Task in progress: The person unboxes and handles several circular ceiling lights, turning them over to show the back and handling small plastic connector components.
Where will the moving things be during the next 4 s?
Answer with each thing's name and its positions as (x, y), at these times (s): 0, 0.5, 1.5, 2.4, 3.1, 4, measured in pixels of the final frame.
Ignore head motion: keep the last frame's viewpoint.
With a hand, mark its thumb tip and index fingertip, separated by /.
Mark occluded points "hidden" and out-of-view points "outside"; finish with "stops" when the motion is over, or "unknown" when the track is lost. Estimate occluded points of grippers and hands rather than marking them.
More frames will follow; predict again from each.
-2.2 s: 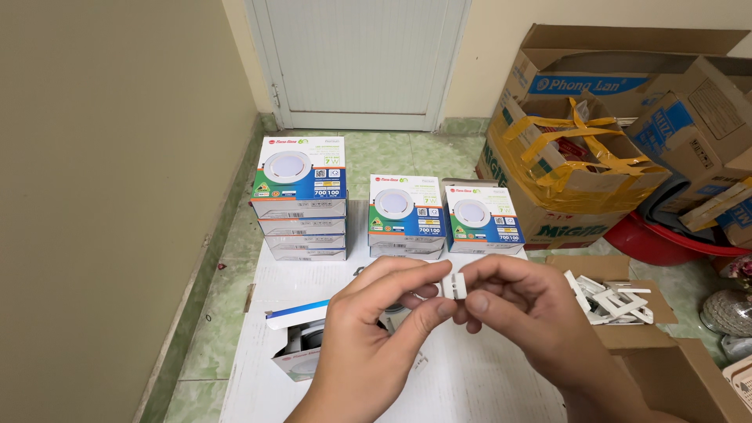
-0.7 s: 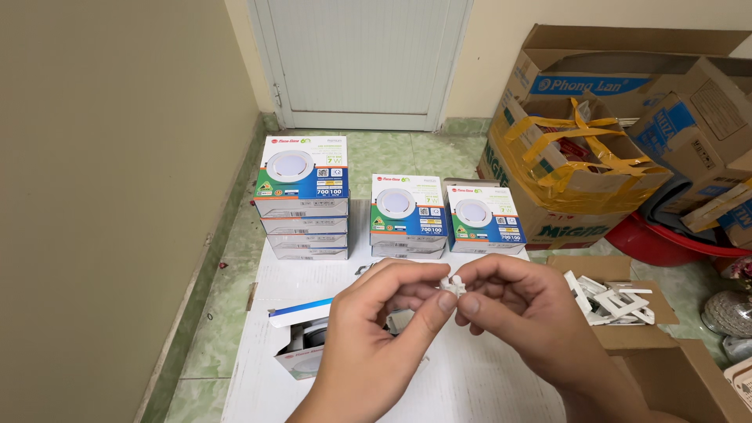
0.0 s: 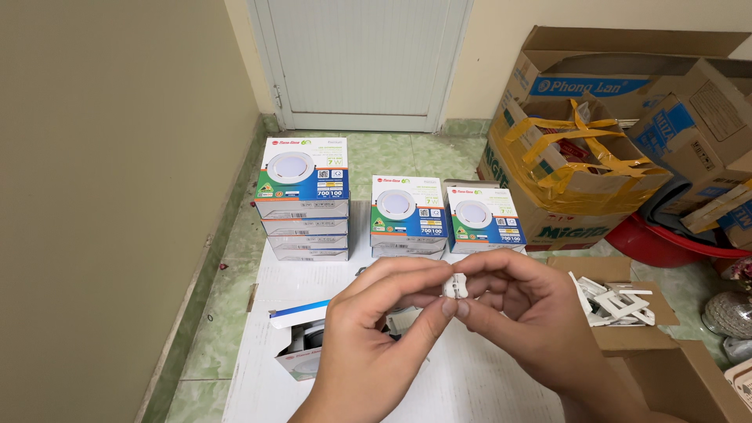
small white plastic wire connector: (456, 287) (450, 287) (446, 288) (446, 289) (448, 289) (437, 293)
left hand: (450, 300)/(453, 273) (452, 305)/(443, 271) (449, 307)/(441, 276) (438, 298)/(434, 275) (447, 304)/(438, 280) (427, 297)/(431, 280)
right hand: (454, 310)/(455, 273) (450, 306)/(455, 277) (447, 308)/(450, 282) (445, 309)/(450, 279) (444, 309)/(448, 279) (437, 308)/(441, 284)

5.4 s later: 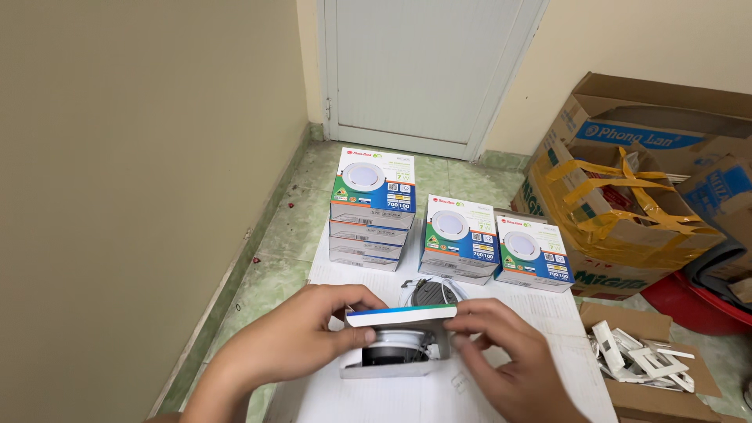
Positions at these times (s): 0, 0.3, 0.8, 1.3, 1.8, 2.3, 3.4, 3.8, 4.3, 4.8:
white, blue and green downlight box: (395, 344) (396, 345) (390, 343) (390, 341) (396, 361) (474, 231) (470, 219) stops
round white ceiling downlight: (435, 295) (435, 295) (435, 295) (435, 295) (435, 295) (435, 295) (435, 295) (435, 295) (435, 295) (436, 314)
left hand: (375, 336)/(389, 327) (382, 356)/(393, 319) (369, 350)/(379, 336) (363, 361)/(368, 302) (405, 323)/(404, 290) (402, 307)/(401, 291) (406, 329)/(410, 317) (416, 337)/(416, 324) (407, 329)/(403, 326) (404, 313)/(419, 301)
right hand: (457, 340)/(445, 328) (441, 344)/(455, 290) (438, 344)/(433, 336) (429, 357)/(428, 339) (420, 362)/(415, 320) (486, 268)/(464, 186) (510, 297)/(498, 287) (458, 389)/(457, 373) (446, 350)/(491, 320) (457, 358)/(482, 316)

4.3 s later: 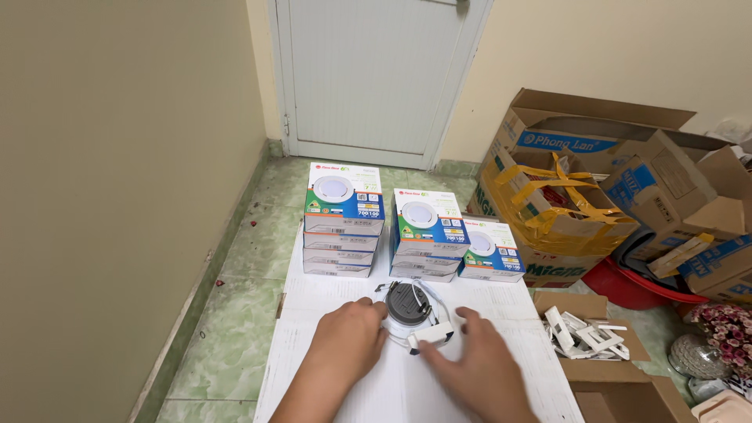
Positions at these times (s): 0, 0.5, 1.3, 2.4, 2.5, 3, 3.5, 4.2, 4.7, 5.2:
round white ceiling downlight: (407, 307) (407, 309) (413, 314) (414, 311) (420, 306) (449, 257) (471, 249) (474, 255) (470, 254) (454, 252)
white LED driver with cable: (431, 336) hidden hidden hidden hidden hidden (462, 298) (452, 298) (448, 334) (439, 361)
left hand: (382, 329)/(378, 327) (378, 314)/(391, 302) (386, 301)/(386, 297) (383, 301)/(376, 310) (388, 292)/(376, 309) (406, 264)/(404, 243) (423, 265)/(417, 235) (422, 269)/(419, 243) (421, 274)/(406, 236) (407, 259)/(403, 264)
right hand: (419, 343)/(457, 311) (429, 351)/(449, 310) (454, 326)/(442, 294) (445, 341)/(424, 299) (444, 324)/(435, 289) (477, 270)/(477, 249) (494, 273)/(504, 245) (503, 288)/(500, 255) (494, 273)/(489, 246) (488, 268)/(480, 275)

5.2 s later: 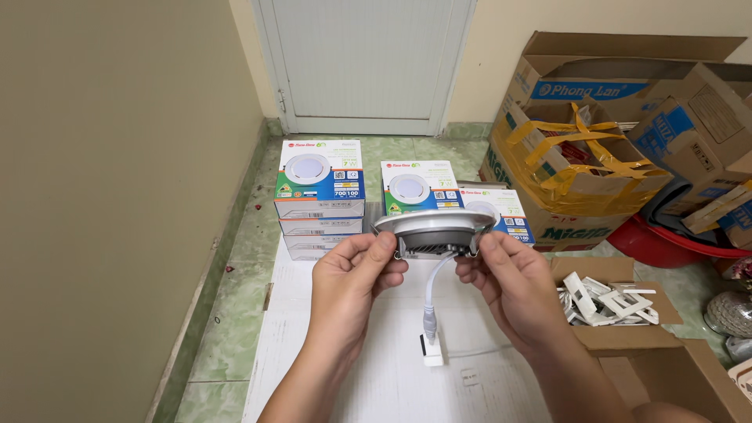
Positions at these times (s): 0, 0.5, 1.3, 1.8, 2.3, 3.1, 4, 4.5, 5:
round white ceiling downlight: (435, 230) (435, 236) (449, 252) (463, 278) (467, 245) (447, 246) (452, 238) (449, 220) (438, 241)
white LED driver with cable: (431, 349) (431, 343) (413, 315) (416, 314) (419, 313) hidden (453, 345) (442, 342) (418, 369)
left hand: (388, 239)/(386, 244) (389, 238)/(389, 243) (419, 262)/(413, 232) (460, 288)/(460, 254) (412, 257)/(407, 227) (411, 269)/(392, 221) (411, 264)/(395, 223) (419, 265)/(392, 220) (409, 251)/(391, 241)
right hand: (486, 242)/(477, 251) (486, 243)/(475, 248) (456, 277)/(467, 247) (434, 279)/(430, 253) (486, 265)/(491, 215) (502, 250)/(500, 223) (512, 243)/(515, 203) (486, 252)/(498, 216) (473, 256)/(475, 250)

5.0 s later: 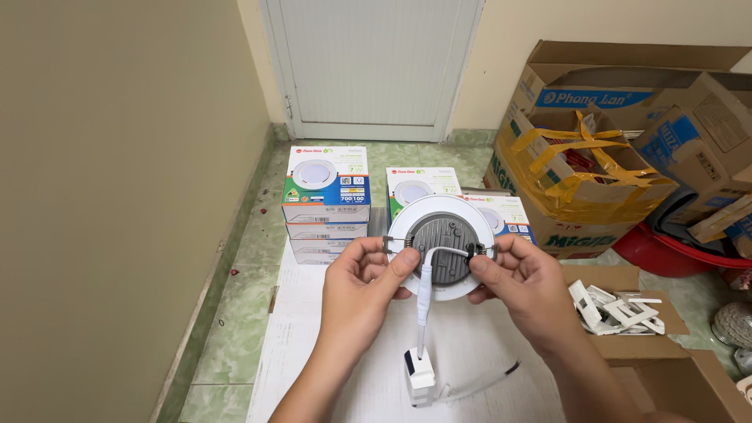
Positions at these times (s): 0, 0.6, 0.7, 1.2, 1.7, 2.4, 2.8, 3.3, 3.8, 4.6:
round white ceiling downlight: (441, 247) (446, 233) (447, 238) (437, 229) (436, 240) (448, 246) (440, 246) (442, 236) (448, 235) (450, 240)
white LED driver with cable: (419, 374) (427, 357) (432, 359) (426, 359) (419, 335) (437, 312) (434, 319) (426, 317) (450, 319) (463, 331)
left hand: (411, 255)/(394, 246) (422, 269)/(390, 231) (425, 271)/(394, 232) (416, 265)/(379, 230) (407, 254)/(386, 235) (394, 247)/(401, 243) (394, 248)/(391, 237) (398, 253)/(389, 240) (440, 281)/(417, 244) (434, 276)/(420, 254)
right hand: (475, 262)/(477, 256) (478, 272)/(490, 238) (478, 274)/(491, 234) (483, 266)/(480, 233) (484, 259)/(483, 232) (502, 240)/(486, 254) (494, 248)/(475, 245) (480, 262)/(478, 261) (476, 272)/(475, 273) (468, 266)/(462, 264)

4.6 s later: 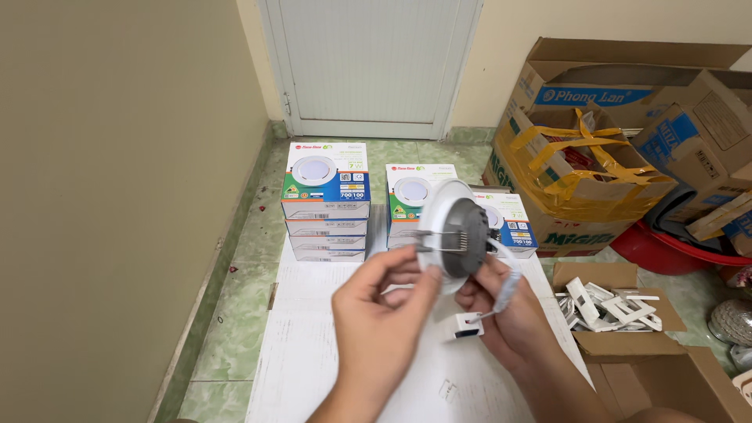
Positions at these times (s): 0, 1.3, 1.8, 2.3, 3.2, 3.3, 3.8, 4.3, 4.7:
round white ceiling downlight: (451, 236) (421, 263) (515, 231) (429, 271) (350, 314) (350, 315) (349, 321) stops
white LED driver with cable: (463, 327) (452, 391) (433, 351) (445, 358) (402, 312) (404, 312) (407, 315) (403, 340) (412, 340)
left hand: (435, 272)/(421, 249) (441, 291)/(441, 267) (417, 272)/(473, 324) (468, 329)/(484, 306) (378, 282)/(416, 271) (381, 284)/(417, 273) (385, 286)/(418, 278) (379, 316)/(412, 303) (403, 320)/(413, 319)
right hand: (468, 262)/(462, 260) (428, 320)/(444, 293) (557, 262)/(562, 249) (453, 295)/(457, 291) (424, 334)/(412, 326) (422, 337)/(412, 323) (420, 364)/(428, 331) (401, 381)/(416, 350) (415, 370)/(417, 363)

